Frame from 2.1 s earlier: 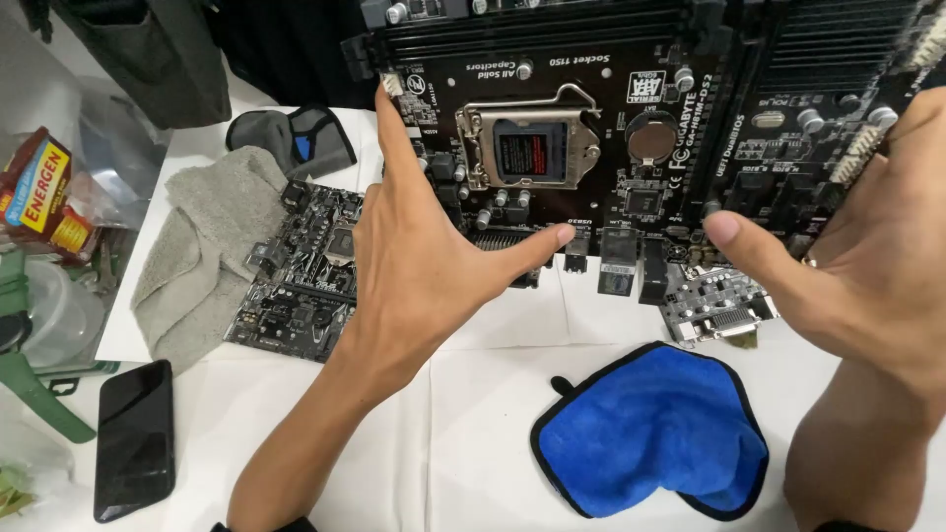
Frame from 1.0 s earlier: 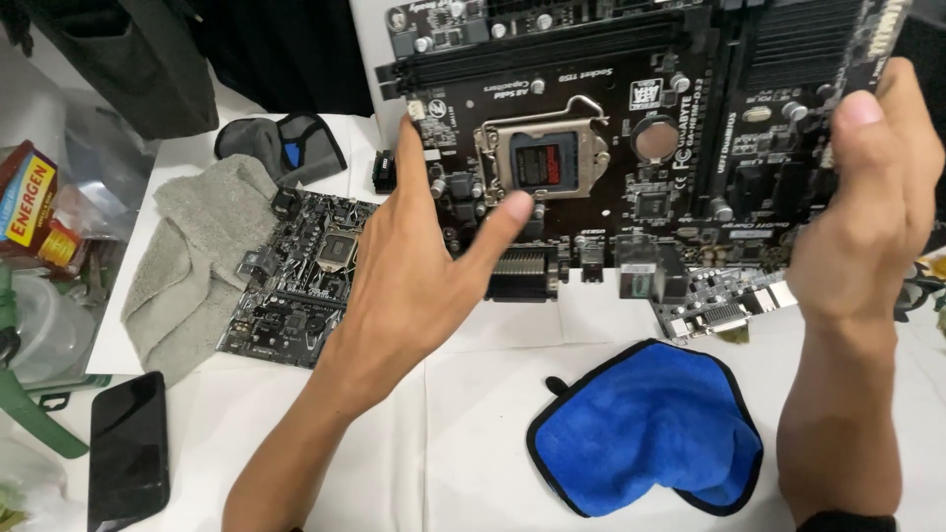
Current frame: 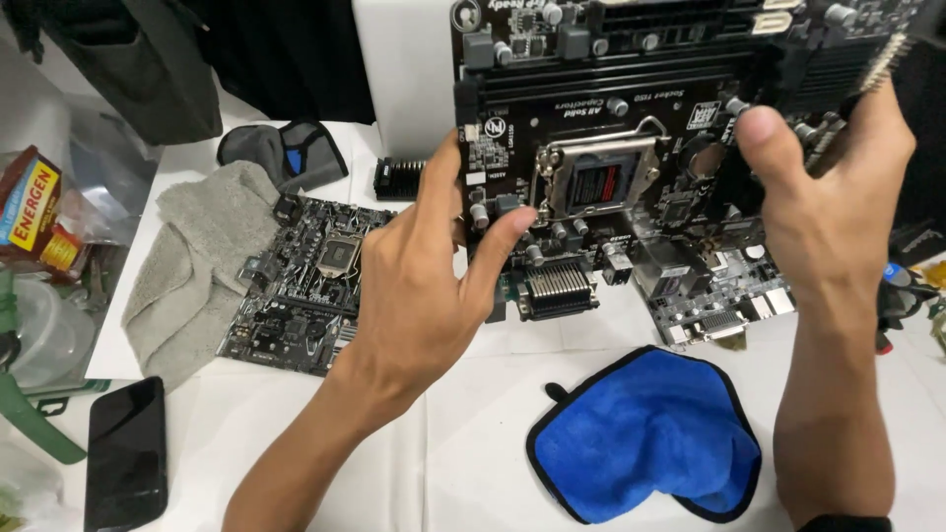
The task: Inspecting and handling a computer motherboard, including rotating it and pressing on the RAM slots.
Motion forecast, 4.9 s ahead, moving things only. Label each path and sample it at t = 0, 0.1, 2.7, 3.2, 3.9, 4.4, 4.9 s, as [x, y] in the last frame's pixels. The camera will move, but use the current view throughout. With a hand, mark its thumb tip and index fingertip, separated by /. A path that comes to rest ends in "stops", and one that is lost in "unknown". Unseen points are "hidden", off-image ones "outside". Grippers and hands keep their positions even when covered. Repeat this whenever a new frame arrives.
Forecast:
black Gigabyte motherboard: [665, 145] [668, 145] [583, 204] [581, 205] [676, 197] [606, 189] [612, 198]
left hand: [523, 216]/[463, 136] [523, 216]/[467, 139] [472, 178]/[455, 190] [481, 182]/[460, 152] [453, 224]/[505, 146] [410, 182]/[390, 140] [428, 192]/[397, 150]

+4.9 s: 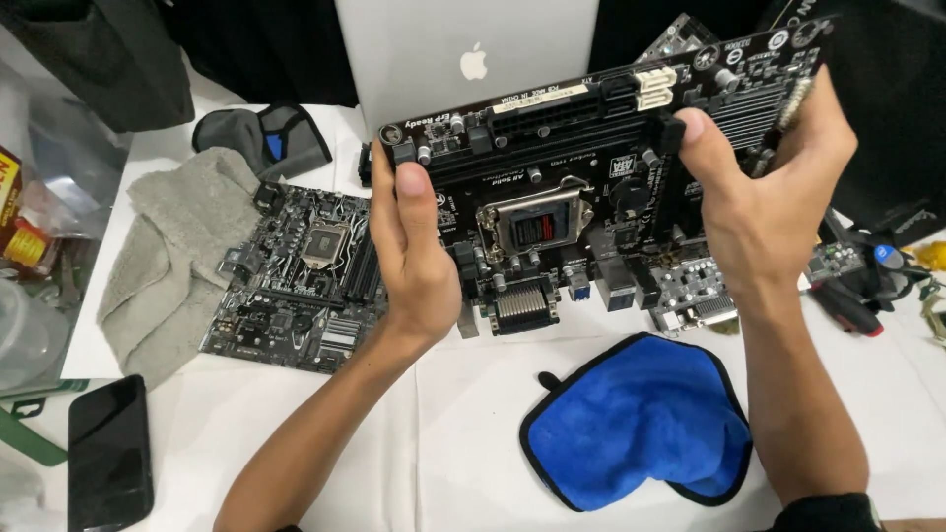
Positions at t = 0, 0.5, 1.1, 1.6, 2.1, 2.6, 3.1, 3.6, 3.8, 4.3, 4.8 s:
black Gigabyte motherboard: [599, 185] [603, 197] [640, 200] [629, 198] [629, 192] [631, 198] [632, 201] [626, 202] [631, 199] [627, 200] [622, 203]
left hand: [404, 180]/[373, 135] [394, 201]/[433, 224] [391, 185]/[460, 118] [398, 198]/[405, 135] [377, 200]/[380, 136] [416, 219]/[395, 171] [375, 203]/[390, 133] [388, 199]/[387, 133] [382, 206]/[383, 138] [387, 203]/[388, 112] [409, 228]/[410, 226]
right hand: [681, 107]/[725, 67] [720, 121]/[768, 122] [797, 105]/[750, 74] [822, 136]/[806, 80] [761, 113]/[852, 30] [761, 139]/[846, 22] [773, 123]/[832, 50] [839, 112]/[837, 182] [783, 120]/[836, 53] [793, 150]/[839, 37] [748, 150]/[829, 73]

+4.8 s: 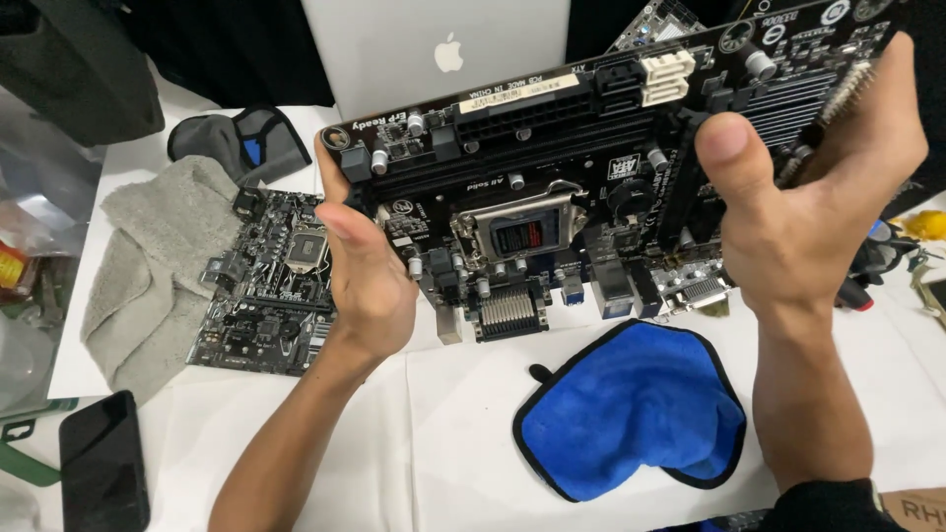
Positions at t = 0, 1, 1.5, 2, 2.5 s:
left hand: [383, 226]/[380, 224] [336, 203]/[340, 129] [353, 208]/[338, 136] [354, 197]/[330, 131] [338, 177]/[343, 120]
right hand: [709, 128]/[792, 42] [735, 113]/[782, 2] [723, 120]/[789, 6] [709, 112]/[791, 10] [717, 103]/[792, 27]

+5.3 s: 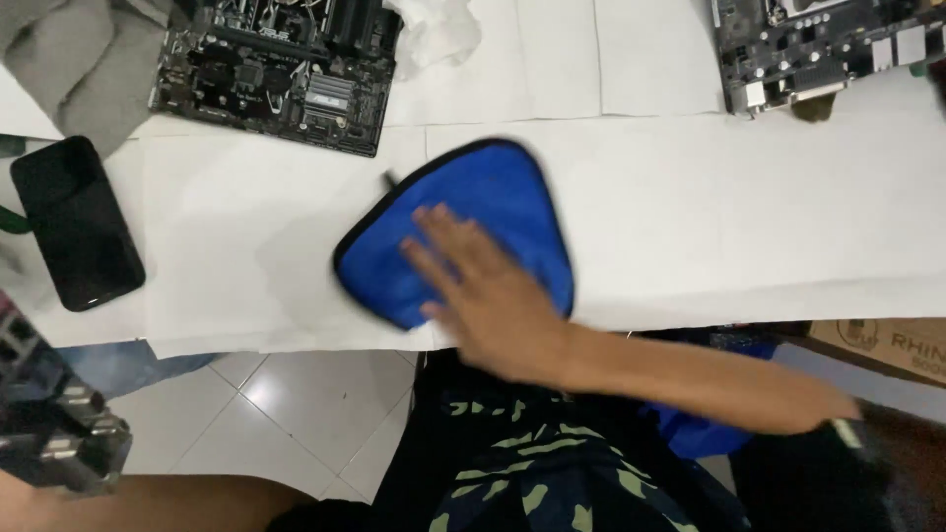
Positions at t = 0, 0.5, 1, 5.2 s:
blue cloth with black trim: [458, 233] [483, 246] [491, 124] [757, 231]
right hand: [437, 312]/[402, 252] [536, 265]/[510, 207] [443, 208]/[420, 148] [782, 411]/[752, 343]

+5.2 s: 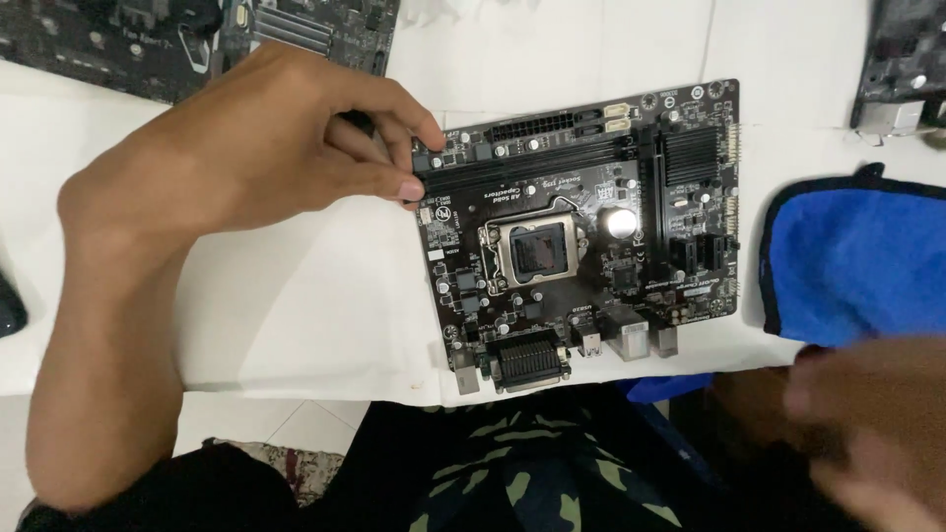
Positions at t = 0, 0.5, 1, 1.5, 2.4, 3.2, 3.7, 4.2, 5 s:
black Gigabyte motherboard: [584, 233] [583, 213] [572, 198] [563, 200] [567, 202] [576, 203] [584, 208] [582, 212] [589, 207]
left hand: [406, 202]/[439, 145] [416, 216]/[397, 161] [413, 201]/[393, 190] [404, 187]/[380, 191] [394, 193]/[382, 193] [454, 164]/[438, 118] [492, 167]/[462, 103] [492, 170]/[461, 100] [507, 158]/[469, 92]
right hand: [825, 471]/[802, 388] [658, 159]/[661, 111] [644, 165]/[641, 113] [660, 175]/[640, 127] [666, 162]/[655, 120] [649, 155]/[659, 114] [644, 161]/[663, 109] [645, 157]/[667, 114] [657, 157]/[690, 101]

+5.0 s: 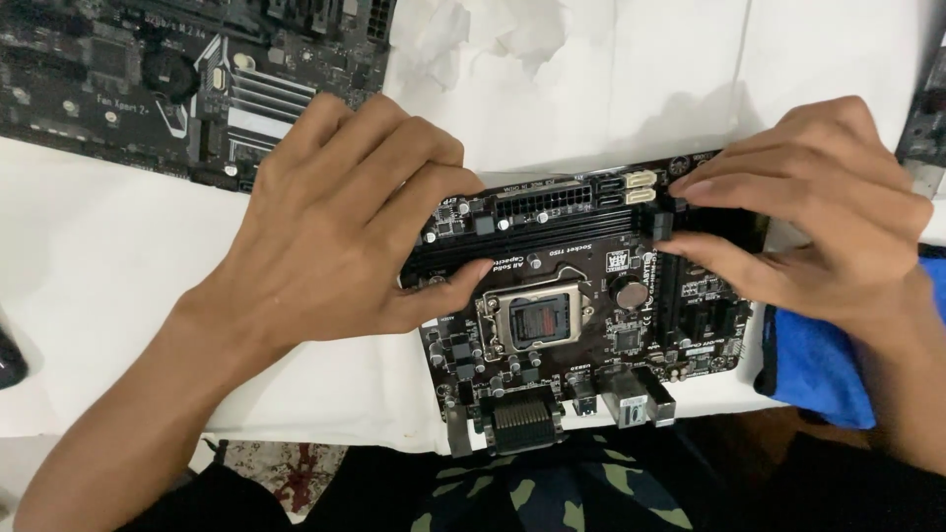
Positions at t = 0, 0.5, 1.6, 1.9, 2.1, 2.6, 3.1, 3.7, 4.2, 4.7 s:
black Gigabyte motherboard: [582, 301] [584, 298] [585, 300] [590, 302] [588, 303] [582, 305] [583, 312] [583, 337] [582, 343] [578, 333]
left hand: [500, 249]/[464, 180] [501, 248]/[467, 181] [499, 252]/[472, 188] [506, 256]/[476, 187] [505, 257]/[475, 189] [496, 255]/[474, 182] [472, 291]/[457, 197] [427, 292]/[416, 276] [413, 307]/[438, 260] [418, 297]/[424, 281]
right hand: [659, 244]/[700, 196] [654, 242]/[702, 198] [662, 249]/[710, 205] [668, 269]/[730, 212] [669, 272]/[725, 215] [656, 234]/[679, 205] [645, 240]/[659, 221] [659, 252]/[671, 239] [640, 259]/[645, 218] [647, 258]/[637, 212]

